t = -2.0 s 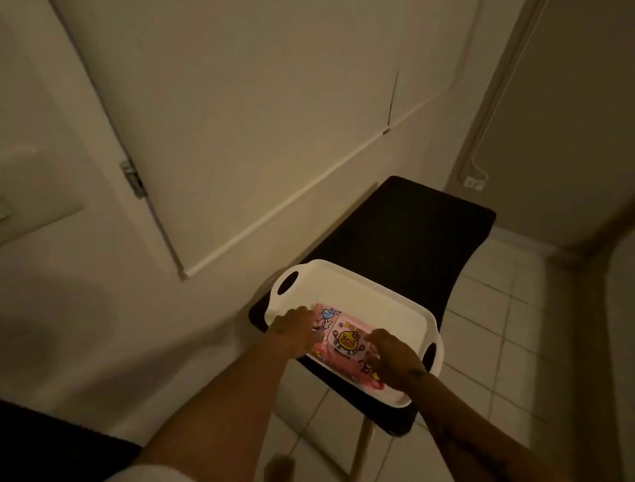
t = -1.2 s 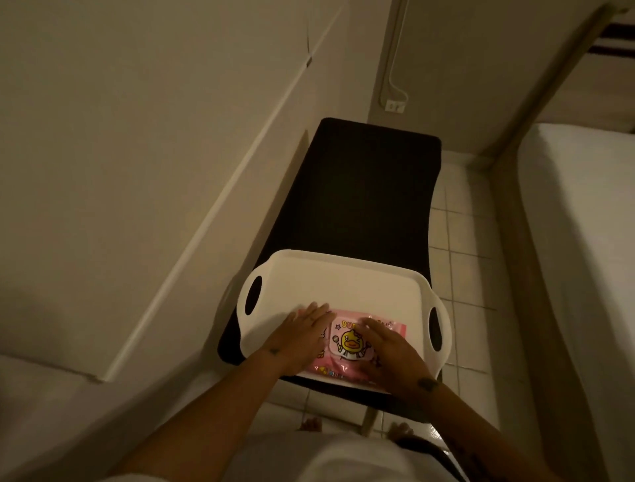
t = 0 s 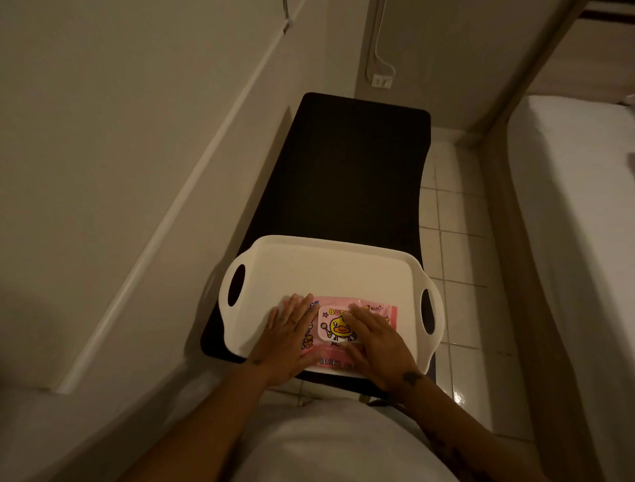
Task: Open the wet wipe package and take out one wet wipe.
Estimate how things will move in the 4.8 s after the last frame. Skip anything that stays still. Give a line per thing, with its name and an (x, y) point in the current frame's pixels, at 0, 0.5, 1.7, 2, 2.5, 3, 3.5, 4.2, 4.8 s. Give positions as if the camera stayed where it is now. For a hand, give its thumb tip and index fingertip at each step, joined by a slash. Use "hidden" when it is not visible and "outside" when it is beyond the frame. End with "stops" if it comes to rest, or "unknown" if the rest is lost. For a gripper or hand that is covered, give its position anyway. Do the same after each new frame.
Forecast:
white wet wipe: hidden hidden (342, 323) (342, 323) (342, 323) (340, 328) (325, 327) (324, 328) (343, 325)
left hand: (328, 353)/(318, 300) (327, 355)/(314, 296) (333, 353)/(328, 296) (330, 363)/(325, 299) (337, 336)/(336, 301) (338, 339)/(336, 314) (323, 330)/(324, 315) (324, 333)/(321, 301) (322, 334)/(321, 303)
right hand: (339, 334)/(343, 320) (342, 336)/(341, 310) (366, 317)/(361, 279) (360, 324)/(362, 296) (357, 344)/(365, 321) (353, 347)/(360, 317) (352, 338)/(353, 315) (344, 335)/(342, 324) (371, 344)/(363, 331)

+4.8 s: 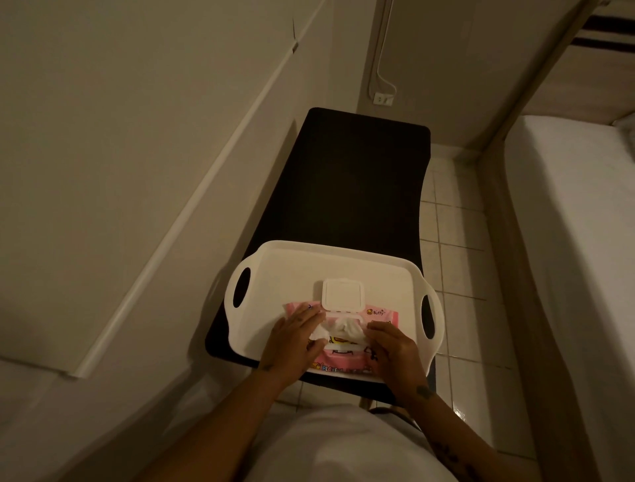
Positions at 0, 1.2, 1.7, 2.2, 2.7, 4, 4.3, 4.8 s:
white wet wipe: (345, 328) (344, 319) (314, 308) (299, 314) (302, 319) (326, 321) (340, 316) (337, 309)
left hand: (324, 337)/(324, 306) (349, 322)/(350, 306) (306, 301)/(305, 296) (287, 303)/(289, 294) (293, 307)/(294, 301) (316, 313)/(319, 302) (328, 323)/(324, 313) (321, 304)/(319, 304)
right hand: (372, 348)/(365, 335) (369, 312)/(366, 302) (350, 301)/(357, 274) (358, 308)/(356, 291) (354, 356)/(348, 340) (350, 311)/(346, 313) (355, 291)/(353, 294) (366, 289)/(365, 276)

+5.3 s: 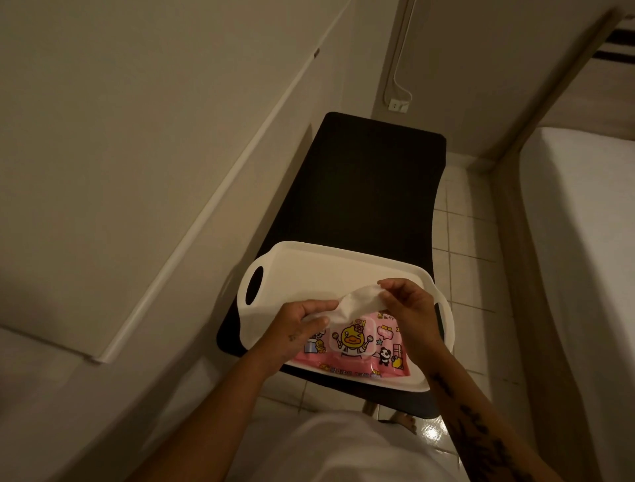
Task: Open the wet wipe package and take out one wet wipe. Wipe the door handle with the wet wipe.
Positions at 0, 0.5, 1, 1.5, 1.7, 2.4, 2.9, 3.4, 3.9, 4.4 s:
white wet wipe: (349, 306) (330, 311) (333, 314) (334, 309) (324, 316) outside hidden hidden hidden hidden
left hand: (330, 317)/(339, 299) (324, 308)/(332, 287) (330, 325)/(339, 292) (319, 305)/(316, 280) (325, 304)/(323, 275) outside unknown
right hand: (383, 294)/(378, 285) (362, 293)/(361, 303) (348, 293)/(343, 301) (363, 299)/(357, 302) (355, 301)/(351, 291) outside unknown

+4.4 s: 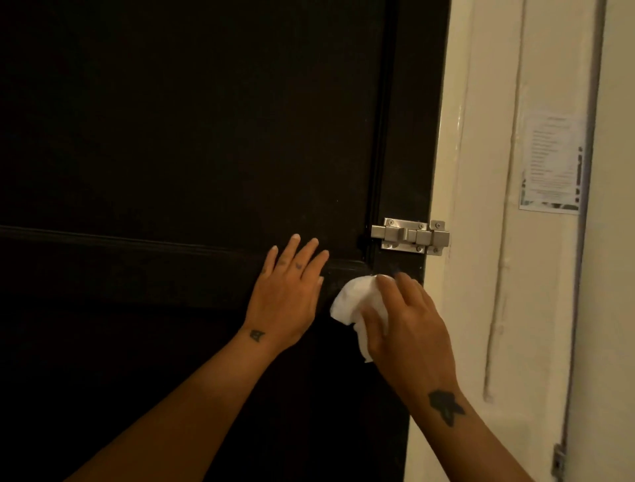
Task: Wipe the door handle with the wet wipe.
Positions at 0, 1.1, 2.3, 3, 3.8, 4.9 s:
white wet wipe: (359, 306) (404, 306) (420, 316) (427, 311) (418, 336) (403, 341)
left hand: (317, 277)/(319, 258) (323, 283)/(313, 250) (321, 289)/(313, 251) stops
right hand: (358, 318)/(376, 288) (407, 289)/(389, 278) (416, 291)/(398, 283) (431, 289)/(409, 271) (429, 318)/(429, 297) (417, 321)/(421, 292)

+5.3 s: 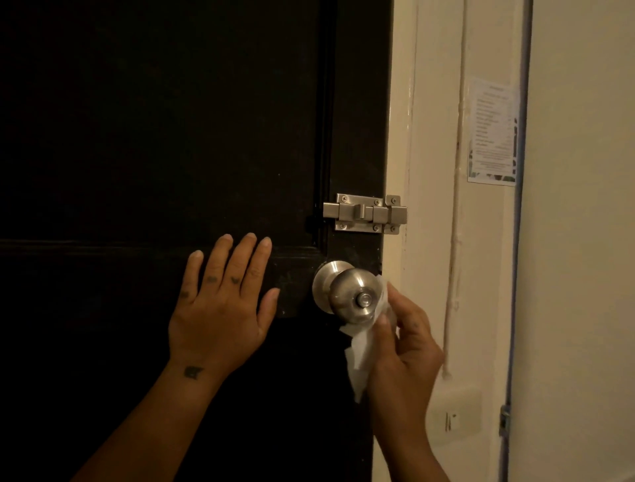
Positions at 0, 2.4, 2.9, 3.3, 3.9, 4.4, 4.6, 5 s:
white wet wipe: (364, 338) (311, 303) (313, 285) (328, 305) (366, 279) (336, 311) (348, 280) (326, 303)
right hand: (379, 312)/(388, 279) (306, 318)/(311, 295) (314, 287)/(329, 275) (338, 305)/(343, 283) (373, 274)/(370, 263) (336, 325)/(322, 303) (340, 298)/(330, 277) (335, 318)/(315, 295)

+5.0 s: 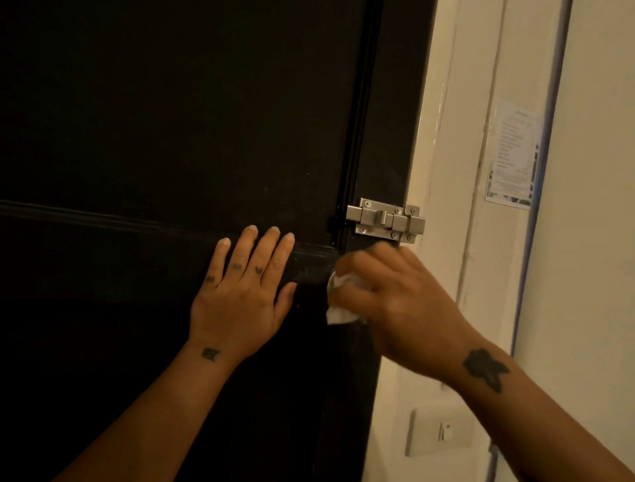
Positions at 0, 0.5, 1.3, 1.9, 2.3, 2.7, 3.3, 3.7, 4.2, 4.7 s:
white wet wipe: (342, 301) (334, 309) (341, 316) (345, 292) (423, 270) (381, 279) (387, 285) (400, 306) (353, 290) (422, 341)
right hand: (350, 316)/(332, 292) (353, 351)/(329, 334) (347, 339)/(332, 332) (356, 312)/(344, 287) (425, 262)/(402, 253) (383, 278)/(360, 271) (385, 281)/(372, 255) (405, 305)/(392, 281) (356, 280)/(338, 268) (414, 322)/(404, 306)

